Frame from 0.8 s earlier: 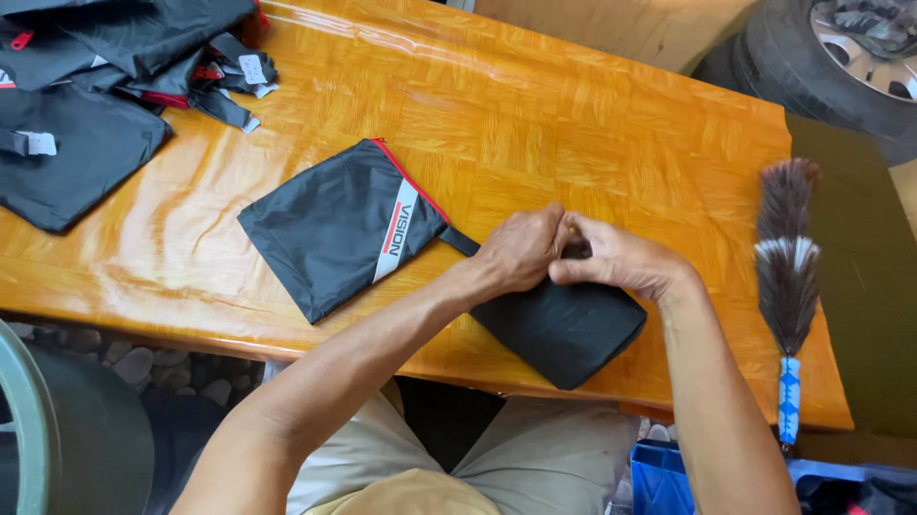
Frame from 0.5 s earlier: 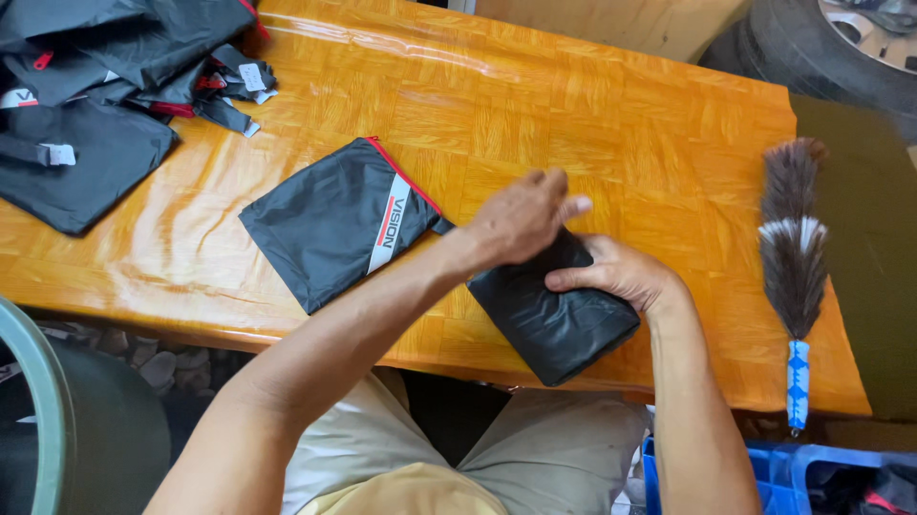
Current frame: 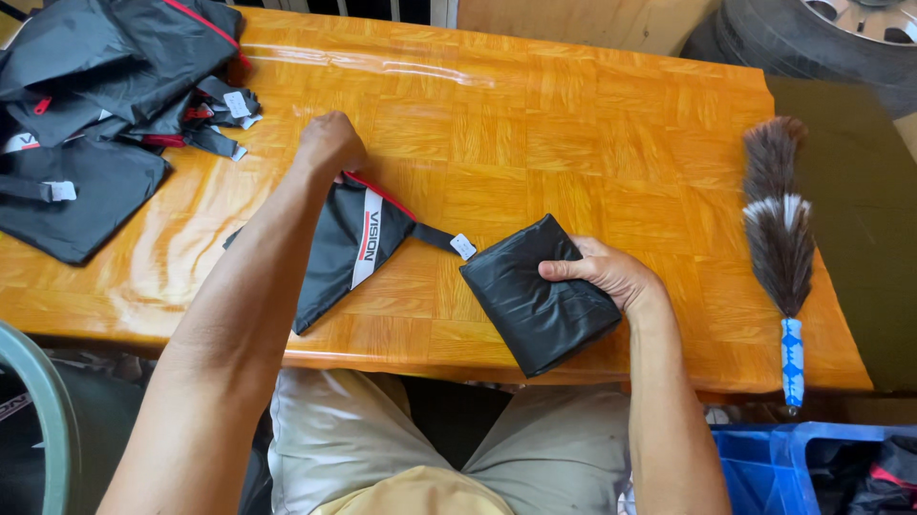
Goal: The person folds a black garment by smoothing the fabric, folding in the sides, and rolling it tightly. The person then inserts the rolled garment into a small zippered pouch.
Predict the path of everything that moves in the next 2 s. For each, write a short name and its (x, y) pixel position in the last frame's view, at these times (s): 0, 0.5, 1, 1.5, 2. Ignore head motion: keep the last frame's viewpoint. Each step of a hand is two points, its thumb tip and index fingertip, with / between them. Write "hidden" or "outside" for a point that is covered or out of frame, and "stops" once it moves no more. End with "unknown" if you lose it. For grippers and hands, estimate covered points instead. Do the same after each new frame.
folded black garment: (539, 296) (567, 269) (567, 245) (519, 259) (516, 258)
black pouch with red zipper and VISION label: (335, 246) (355, 207) (430, 199) (417, 188) (421, 184)
left hand: (343, 161)/(353, 167) (382, 136)/(387, 144) (502, 200)/(519, 197) (467, 217)/(503, 204) (476, 218)/(501, 203)
right hand: (543, 278)/(529, 259) (570, 265)/(564, 214) (533, 252)/(560, 204) (495, 269)/(506, 190) (499, 270)/(509, 208)

